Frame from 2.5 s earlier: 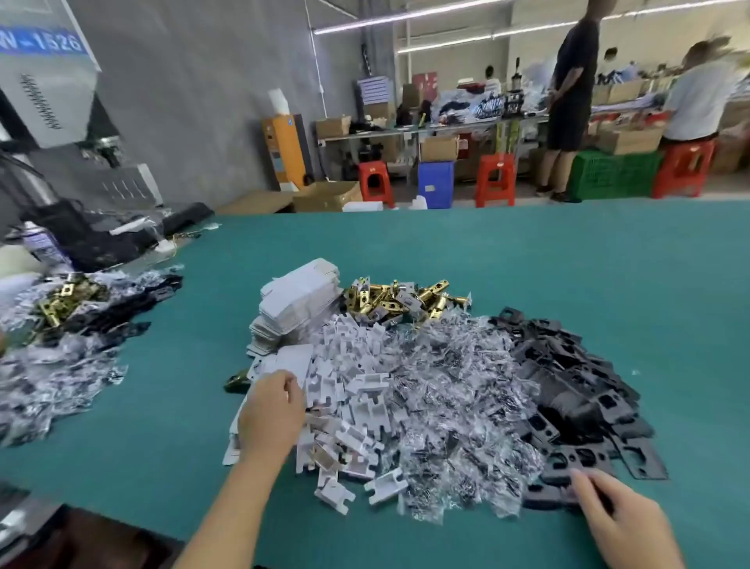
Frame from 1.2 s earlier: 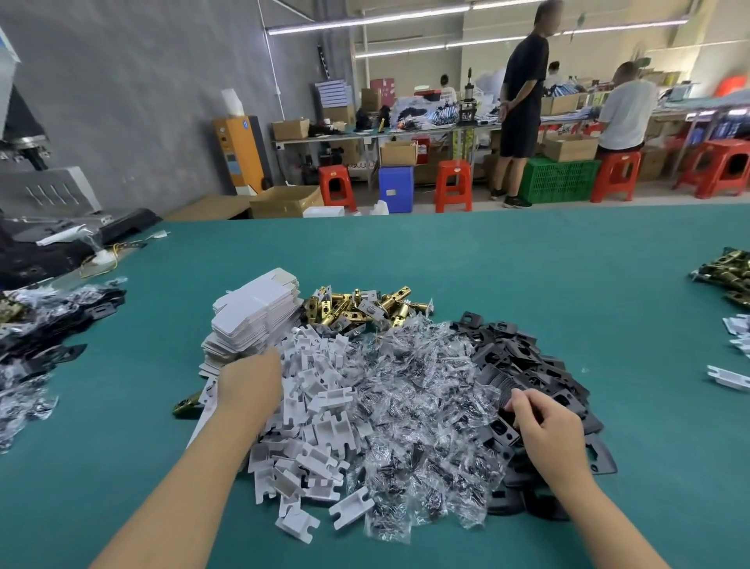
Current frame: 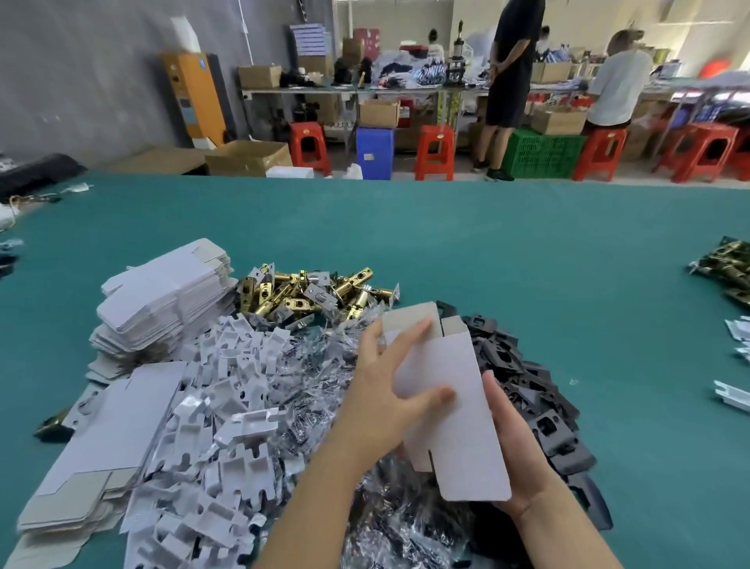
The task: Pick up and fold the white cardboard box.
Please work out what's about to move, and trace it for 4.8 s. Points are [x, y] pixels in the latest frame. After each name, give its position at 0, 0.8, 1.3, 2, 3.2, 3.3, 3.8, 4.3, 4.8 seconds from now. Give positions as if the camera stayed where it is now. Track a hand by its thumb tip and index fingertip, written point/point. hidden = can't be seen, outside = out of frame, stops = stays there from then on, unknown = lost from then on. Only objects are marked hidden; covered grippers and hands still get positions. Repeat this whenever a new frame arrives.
white cardboard box: [451, 405] [438, 422] [432, 418] [416, 436] [434, 445] [437, 447] [438, 445] [439, 451] [438, 456]
left hand: [462, 387]/[431, 318] [441, 383]/[413, 366] [418, 370]/[414, 353] [414, 385]/[409, 367] [420, 393]/[421, 377] [422, 394]/[419, 372] [426, 391]/[423, 365] [422, 396]/[423, 371] [421, 384]/[418, 380]
right hand: [480, 377]/[419, 381] [431, 397]/[395, 381] [440, 396]/[411, 385] [434, 408]/[446, 351] [454, 392]/[438, 376] [457, 392]/[441, 377] [461, 392]/[444, 370] [455, 395]/[445, 375] [449, 395]/[443, 379]

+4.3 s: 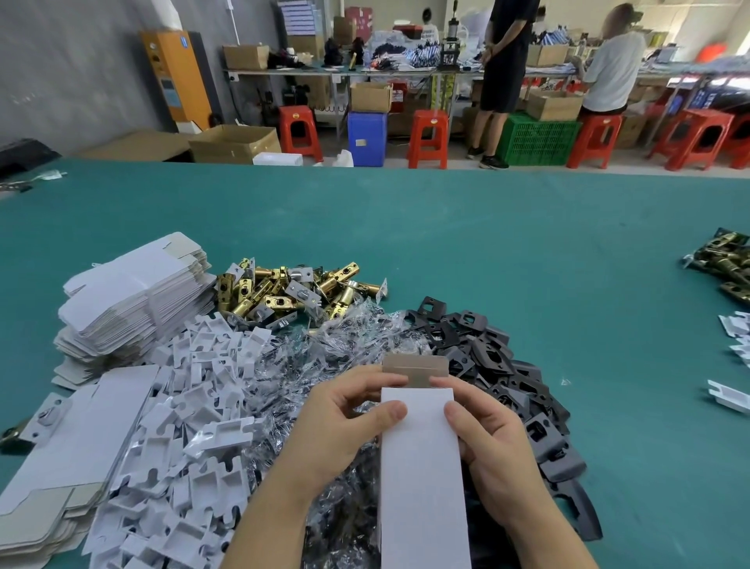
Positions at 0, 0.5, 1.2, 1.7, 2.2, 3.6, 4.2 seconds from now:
white cardboard box: [422, 467] [421, 472] [418, 477] [408, 479] [400, 482] [412, 480] [415, 480]
left hand: [405, 407]/[407, 379] [403, 395]/[401, 388] [405, 403]/[410, 391] [394, 392]/[406, 386] [383, 391]/[394, 389] [367, 392]/[405, 382] [379, 402]/[413, 384]
right hand: [440, 405]/[430, 381] [434, 404]/[428, 387] [432, 402]/[409, 390] [398, 439]/[400, 385] [386, 460]/[386, 388] [396, 448]/[402, 378] [397, 445]/[399, 382]

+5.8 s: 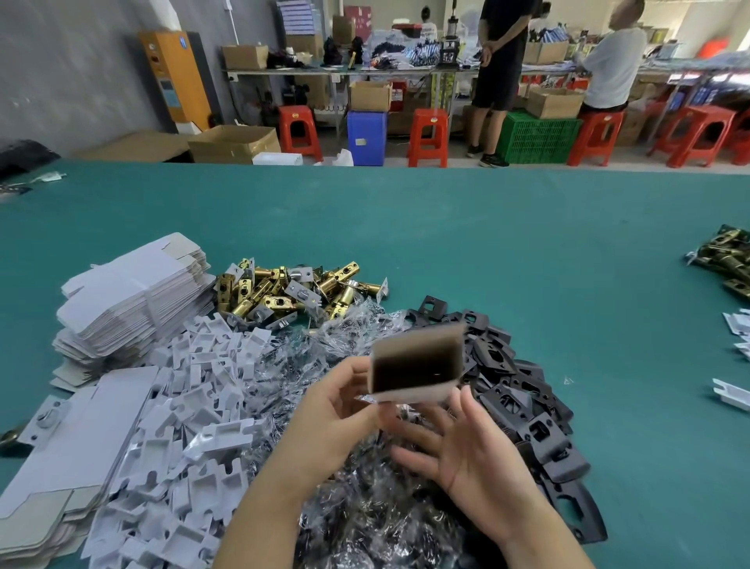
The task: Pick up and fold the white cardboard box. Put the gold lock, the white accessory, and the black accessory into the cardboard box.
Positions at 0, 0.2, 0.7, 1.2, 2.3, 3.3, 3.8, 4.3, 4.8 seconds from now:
white cardboard box: [416, 366] [418, 364] [407, 352] [418, 367] [414, 370] [410, 371] [398, 379] [396, 381] [409, 381]
gold lock latch: hidden hidden hidden hidden hidden [261, 271] [269, 334] [364, 289] [398, 337]
left hand: [403, 405]/[399, 373] [406, 407]/[400, 371] [401, 401]/[391, 373] [403, 416]/[395, 396] [269, 279]/[284, 255] [247, 275]/[244, 257] [283, 301]/[263, 311] [328, 258]/[332, 248] [405, 339]/[396, 332]
right hand: [440, 386]/[414, 381] [429, 404]/[418, 370] [423, 409]/[428, 361] [423, 409]/[421, 370] [422, 403]/[417, 374] [418, 406]/[416, 375] [409, 416]/[412, 382] [408, 417]/[408, 383] [415, 407]/[416, 374]

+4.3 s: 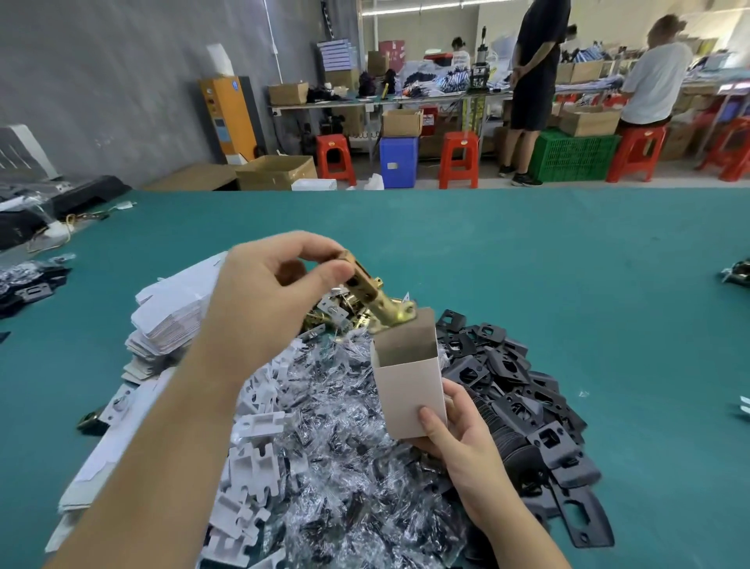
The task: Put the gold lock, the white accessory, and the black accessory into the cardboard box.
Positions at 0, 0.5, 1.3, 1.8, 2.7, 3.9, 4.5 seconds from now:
gold lock latch: [374, 293] [407, 338] hidden hidden hidden hidden hidden
white plastic accessory: hidden hidden hidden [257, 380] [335, 370] [402, 345] hidden
left hand: [345, 268]/[349, 260] [412, 340]/[405, 334] [296, 332]/[306, 336] [251, 371]/[264, 376] [351, 377]/[339, 380] [396, 332]/[401, 327] [412, 338]/[424, 349]

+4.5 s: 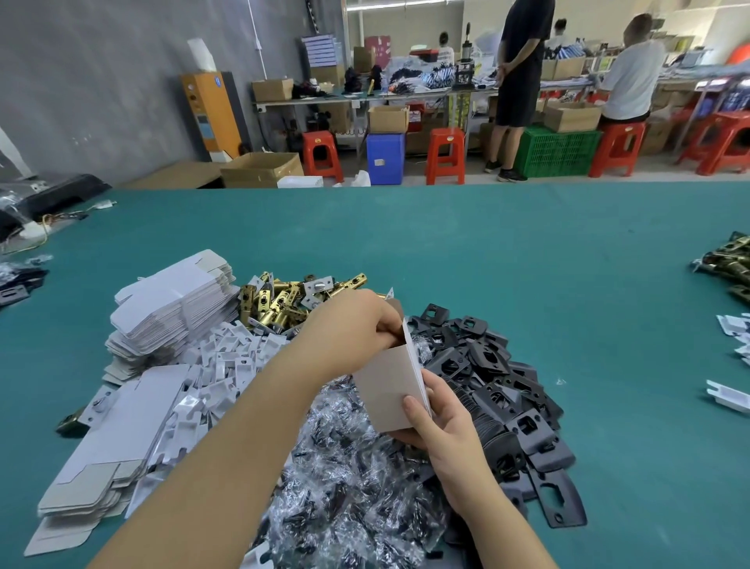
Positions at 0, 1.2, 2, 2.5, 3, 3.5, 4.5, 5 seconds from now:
white cardboard box: [391, 380] [371, 357] [391, 393] [383, 374] [383, 375] [383, 375] [396, 374] [404, 363]
black strike plate: hidden hidden [456, 297] [348, 332] [363, 328] [370, 328] hidden hidden
left hand: [391, 331]/[403, 341] [452, 361]/[455, 354] [443, 277]/[469, 269] [326, 320]/[348, 320] [350, 322]/[355, 322] [356, 313]/[364, 321] [389, 328]/[412, 345] [333, 357]/[339, 357]
right hand: [402, 395]/[405, 367] [411, 422]/[402, 413] [399, 393]/[399, 371] [399, 394]/[398, 371] [399, 394]/[399, 370] [399, 395]/[399, 371] [408, 390]/[405, 365] [414, 388]/[414, 368]

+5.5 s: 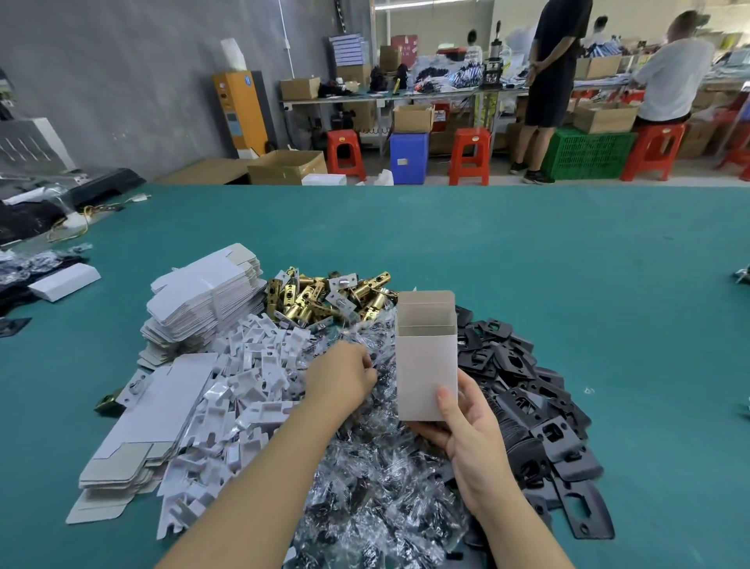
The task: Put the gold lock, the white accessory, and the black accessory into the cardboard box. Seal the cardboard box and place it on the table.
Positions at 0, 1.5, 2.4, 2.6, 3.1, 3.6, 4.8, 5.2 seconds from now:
white cardboard box: [427, 364] [425, 369] [427, 373] [428, 374] [432, 362] [420, 386] [412, 394] [414, 399]
small clear bag of screws: [373, 366] [436, 328] hidden hidden hidden hidden hidden hidden
left hand: [370, 363]/[367, 365] [422, 318]/[430, 318] [421, 325]/[441, 322] [429, 324]/[439, 329] [416, 347]/[403, 290] [395, 388]/[402, 349] [396, 358]/[411, 331] [396, 362]/[415, 344]
right hand: [438, 389]/[437, 370] [436, 389]/[436, 368] [433, 390]/[433, 366] [432, 391]/[433, 366] [438, 388]/[437, 364] [437, 396]/[454, 350] [437, 398]/[427, 366] [438, 398]/[431, 361]

